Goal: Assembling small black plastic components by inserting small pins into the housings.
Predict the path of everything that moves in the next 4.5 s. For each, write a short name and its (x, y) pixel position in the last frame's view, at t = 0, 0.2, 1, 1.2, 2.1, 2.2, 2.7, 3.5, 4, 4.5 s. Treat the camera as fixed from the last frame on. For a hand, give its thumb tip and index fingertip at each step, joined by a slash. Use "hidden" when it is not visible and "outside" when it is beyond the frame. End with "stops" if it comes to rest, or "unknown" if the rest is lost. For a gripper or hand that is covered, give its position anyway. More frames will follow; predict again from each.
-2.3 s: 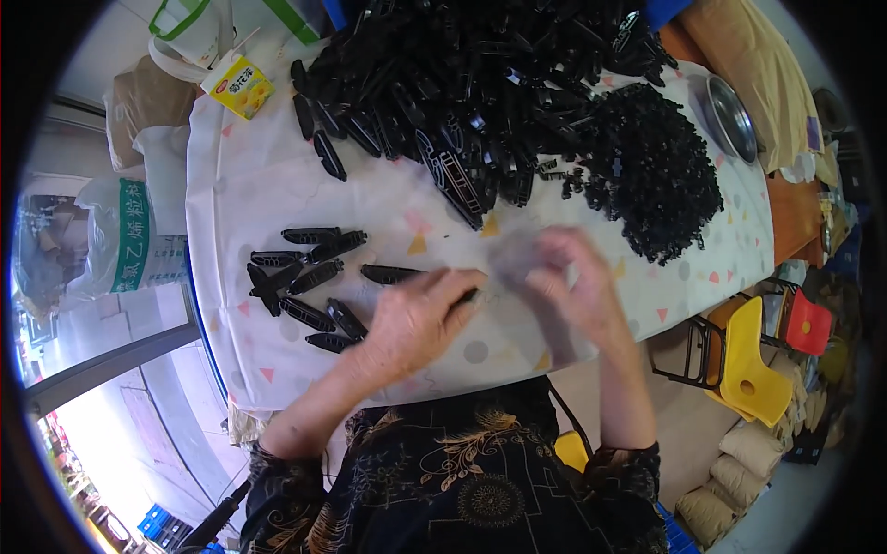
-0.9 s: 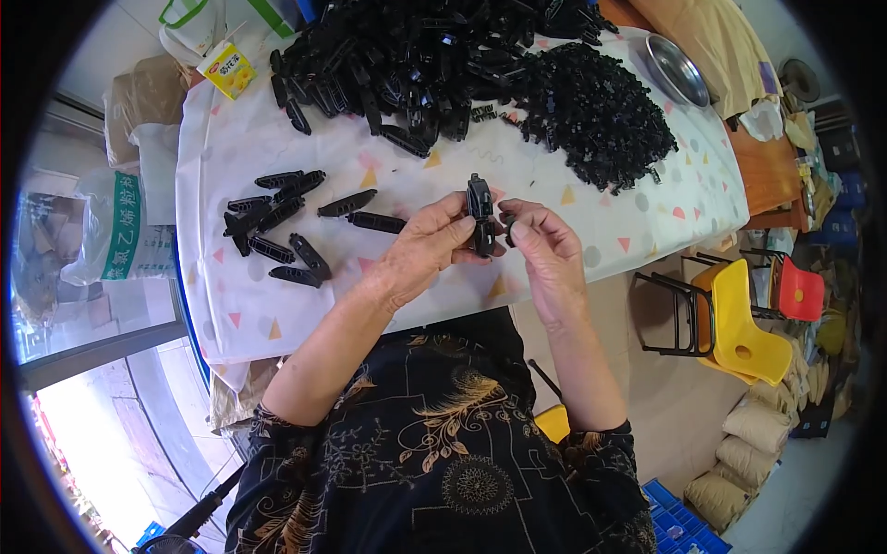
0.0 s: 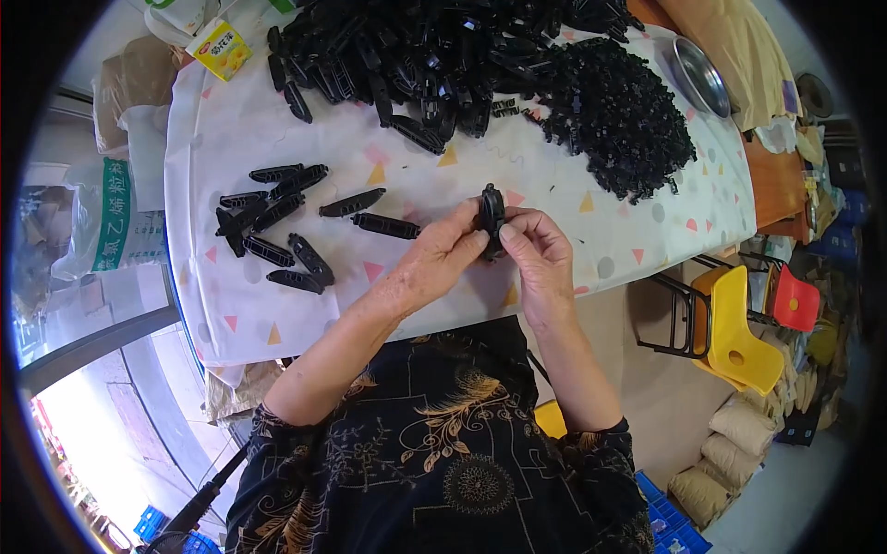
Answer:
black plastic housing: (491, 220) (481, 213) (445, 213) (439, 195) stops
black plastic housing: (417, 134) (417, 134) (417, 134) (426, 147) (472, 217) (480, 226) (487, 228) (482, 217) (485, 202) (482, 196)
small black pin: hidden hidden hidden (535, 123) (550, 205) (548, 209) (517, 235) hidden hidden hidden
left hand: (488, 240)/(499, 210) (485, 250)/(483, 195) (444, 247)/(478, 208) (418, 165)/(446, 145) (465, 226)/(464, 192) (473, 235)/(474, 201) (482, 242)/(494, 210) (477, 239)/(488, 203) (491, 234)/(486, 189) (478, 225)/(480, 166)
right hand: (506, 232)/(506, 228) (495, 227)/(496, 202) (521, 165)/(525, 141) (541, 131)/(543, 112) (568, 211)/(564, 198) (565, 216)/(561, 206) (526, 238)/(526, 239) (502, 221)/(502, 225) (496, 210)/(499, 195) (499, 197)/(495, 178)

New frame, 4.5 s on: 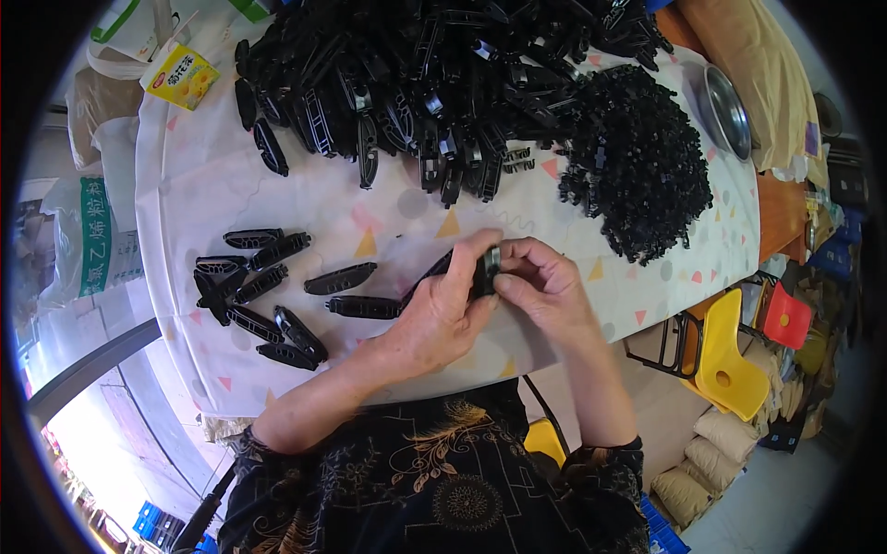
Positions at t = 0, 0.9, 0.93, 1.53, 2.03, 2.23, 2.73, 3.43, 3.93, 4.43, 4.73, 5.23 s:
black plastic housing: (301, 334) (301, 334) (301, 334) (301, 334) (301, 334) (301, 334) (301, 334) (301, 334) (301, 334) (270, 318) hidden hidden
black plastic housing: (287, 356) (287, 356) (287, 356) (287, 356) (287, 356) (287, 356) (287, 356) (287, 356) (287, 356) (287, 356) (197, 358) hidden
black plastic housing: (485, 271) (403, 322) (403, 322) (403, 322) (403, 322) (403, 322) (403, 322) (403, 322) (403, 322) hidden hidden hidden
black plastic housing: hidden (420, 161) (420, 161) (422, 227) (470, 261) (480, 268) (484, 282) (498, 279) (513, 319) hidden hidden hidden
small black pin: hidden (515, 205) (514, 207) (509, 221) (520, 258) (516, 273) (497, 295) hidden hidden hidden hidden hidden
left hand: (479, 299)/(485, 234) (440, 170)/(410, 157) (443, 167)/(412, 156) (430, 217)/(414, 230) (454, 265)/(462, 265) (465, 280)/(478, 249) (475, 296)/(481, 251) (498, 313)/(490, 251) (498, 332)/(509, 289) (359, 237)/(355, 210) (257, 246)/(249, 219) (149, 233)/(140, 210)
right hand: (504, 274)/(501, 248) (532, 209)/(532, 199) (531, 213)/(533, 203) (523, 229)/(528, 218) (526, 263)/(529, 269) (525, 281)/(529, 286) (508, 292)/(507, 299) (497, 298)/(498, 266) (518, 330)/(519, 301) (482, 275)/(483, 270) (483, 274)/(484, 270) (499, 262)/(502, 259)

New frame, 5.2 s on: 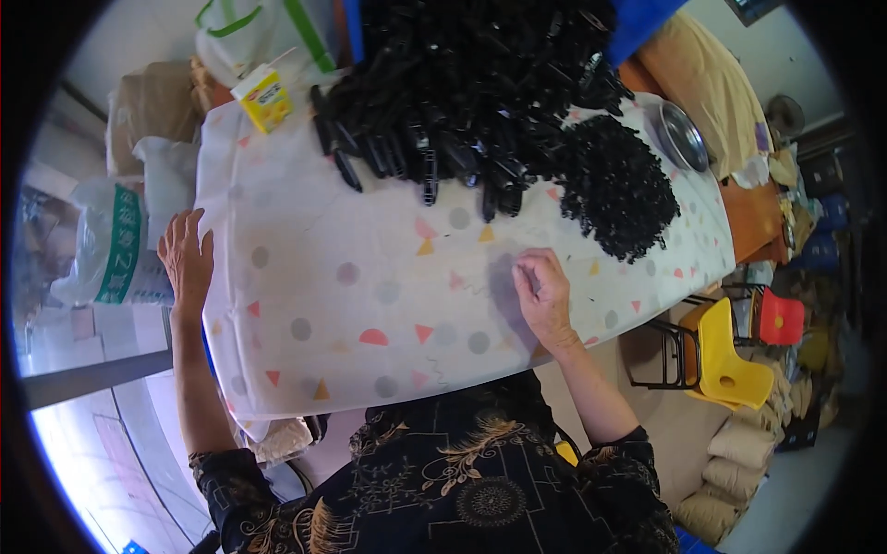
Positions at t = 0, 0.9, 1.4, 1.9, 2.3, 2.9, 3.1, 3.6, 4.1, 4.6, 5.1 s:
black plastic housing: (348, 170) (376, 218) (461, 294) (470, 299) (469, 291) (485, 274) (492, 263) (493, 256) (493, 258) (500, 256) (494, 277)
small black pin: hidden (558, 234) (522, 280) (482, 303) hidden hidden hidden hidden hidden hidden hidden
left hand: (204, 236)/(199, 212) (374, 222)/(374, 207) (457, 302)/(452, 264) (473, 320)/(455, 268) (475, 320)/(457, 267) (485, 304)/(476, 257) (494, 294)/(481, 244) (492, 289)/(479, 229) (494, 290)/(483, 235) (493, 282)/(500, 233) (432, 194)/(415, 177)
right hand: (521, 268)/(524, 263) (564, 237)/(564, 228) (529, 286)/(530, 280) (484, 308)/(486, 306) (481, 303)/(484, 298) (485, 290)/(482, 265) (493, 282)/(498, 255) (505, 272)/(505, 270) (494, 273)/(495, 252) (496, 272)/(496, 249) (537, 196)/(538, 187)

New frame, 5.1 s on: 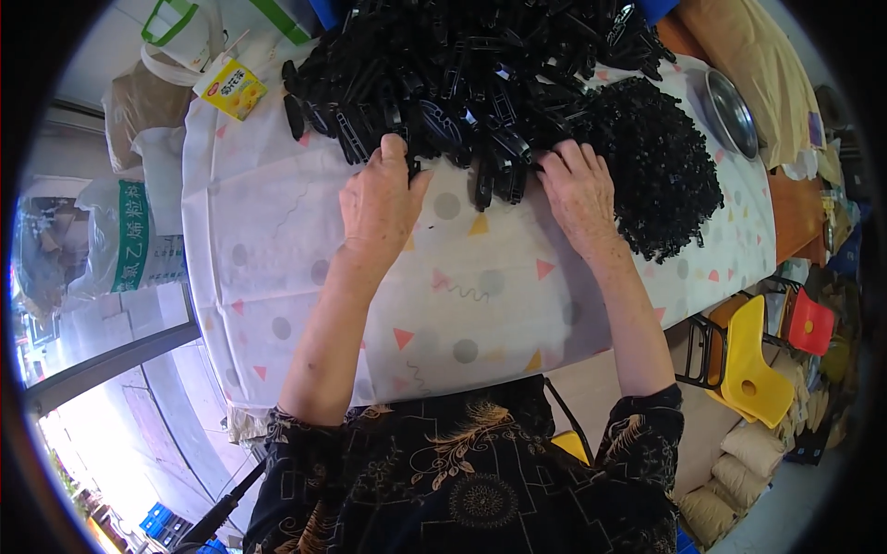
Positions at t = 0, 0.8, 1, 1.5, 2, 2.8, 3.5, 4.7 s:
black plastic housing: (480, 281) (464, 327) (468, 333) (467, 352) (456, 339) (461, 284) (442, 293) (251, 307)
black plastic housing: (412, 163) (511, 295) (514, 301) (506, 340) (501, 329) (495, 262) (463, 277) hidden
small black pin: (538, 166) (551, 296) (547, 292) (518, 322) (510, 314) hidden hidden hidden
left hand: (420, 173)/(398, 155) (499, 293)/(497, 283) (499, 297)/(505, 287) (503, 316)/(518, 308) (500, 322)/(514, 306) (494, 293)/(495, 260) (474, 316)/(479, 251) (477, 174)/(493, 157)
right hand: (550, 174)/(550, 163) (560, 308)/(561, 311) (560, 307)/(562, 305) (535, 321)/(527, 319) (525, 316)/(517, 309) (508, 279)/(525, 248) (457, 298)/(461, 277) (577, 241)/(583, 234)

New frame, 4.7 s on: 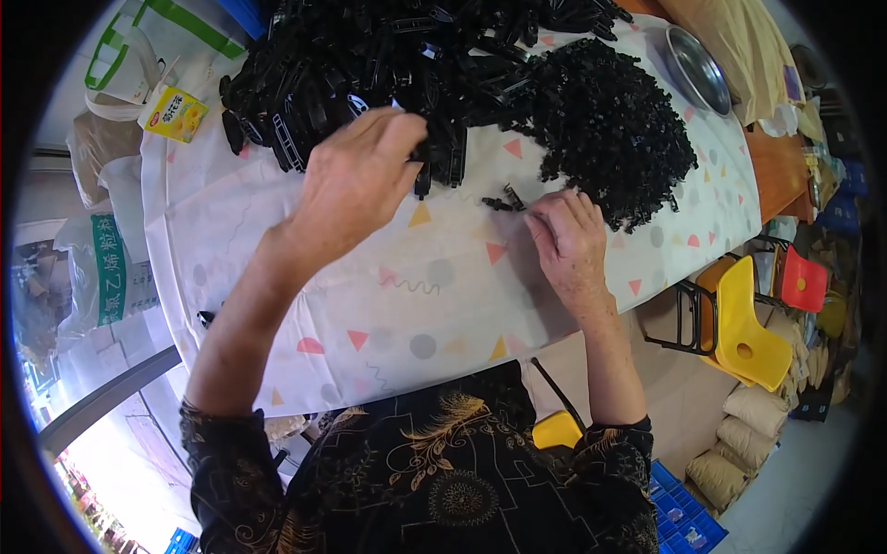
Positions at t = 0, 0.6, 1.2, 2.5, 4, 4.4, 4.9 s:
black plastic housing: (420, 169) (385, 310) (397, 322) (399, 293) (230, 297) stops
black plastic housing: hidden hidden hidden hidden (338, 194) (430, 269) (434, 274)
small black pin: (498, 204) (497, 220) (462, 264) hidden hidden hidden hidden
small black pin: (514, 197) (514, 197) (514, 197) (514, 197) (486, 232) (479, 276) (445, 284)
left hand: (407, 162)/(419, 143) (380, 279)/(399, 277) (426, 310)/(425, 266) (437, 310)/(417, 249) (326, 230)/(318, 199) (418, 287)/(421, 257) (432, 291)/(435, 253)
right hand: (532, 219)/(537, 211) (500, 218)/(503, 211) (476, 268)/(467, 257) (424, 296)/(421, 264) (494, 231)/(498, 230) (490, 271)/(492, 271) (459, 278)/(461, 278)

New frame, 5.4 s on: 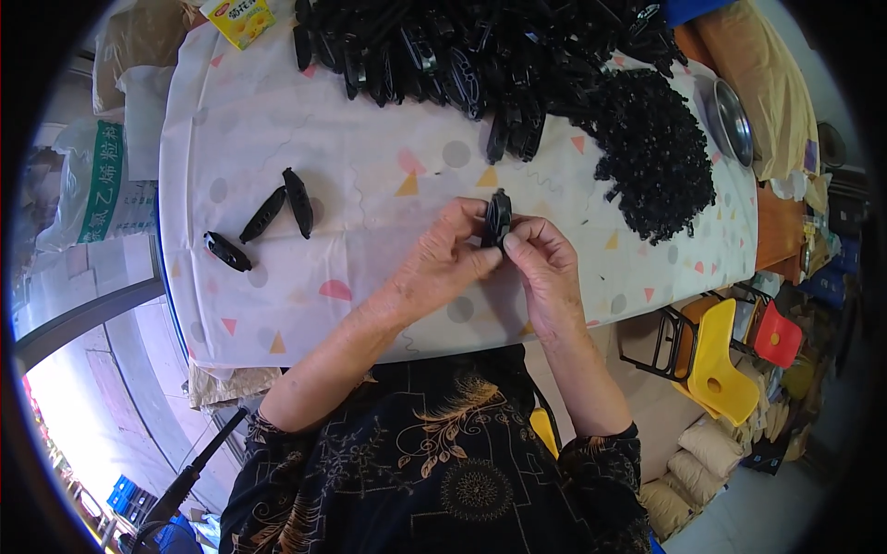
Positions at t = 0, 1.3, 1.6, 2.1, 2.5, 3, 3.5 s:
black plastic housing: (498, 222) (311, 208) stops
black plastic housing: hidden hidden (327, 77) (449, 237) (479, 258) (484, 256) (492, 265)
small black pin: hidden (593, 171) (566, 197) (565, 192) (558, 192) (533, 239) (522, 265)
left hand: (493, 255)/(497, 214) (366, 91)/(354, 63) (327, 93)/(322, 63) (444, 260)/(445, 230) (489, 288)/(482, 252) (471, 258)/(487, 243) (481, 273)/(495, 246)
right hand: (509, 240)/(513, 236) (601, 180)/(604, 169) (594, 201)/(594, 193) (568, 201)/(581, 197) (559, 209)/(574, 197) (550, 248)/(555, 242) (530, 279)/(539, 280)

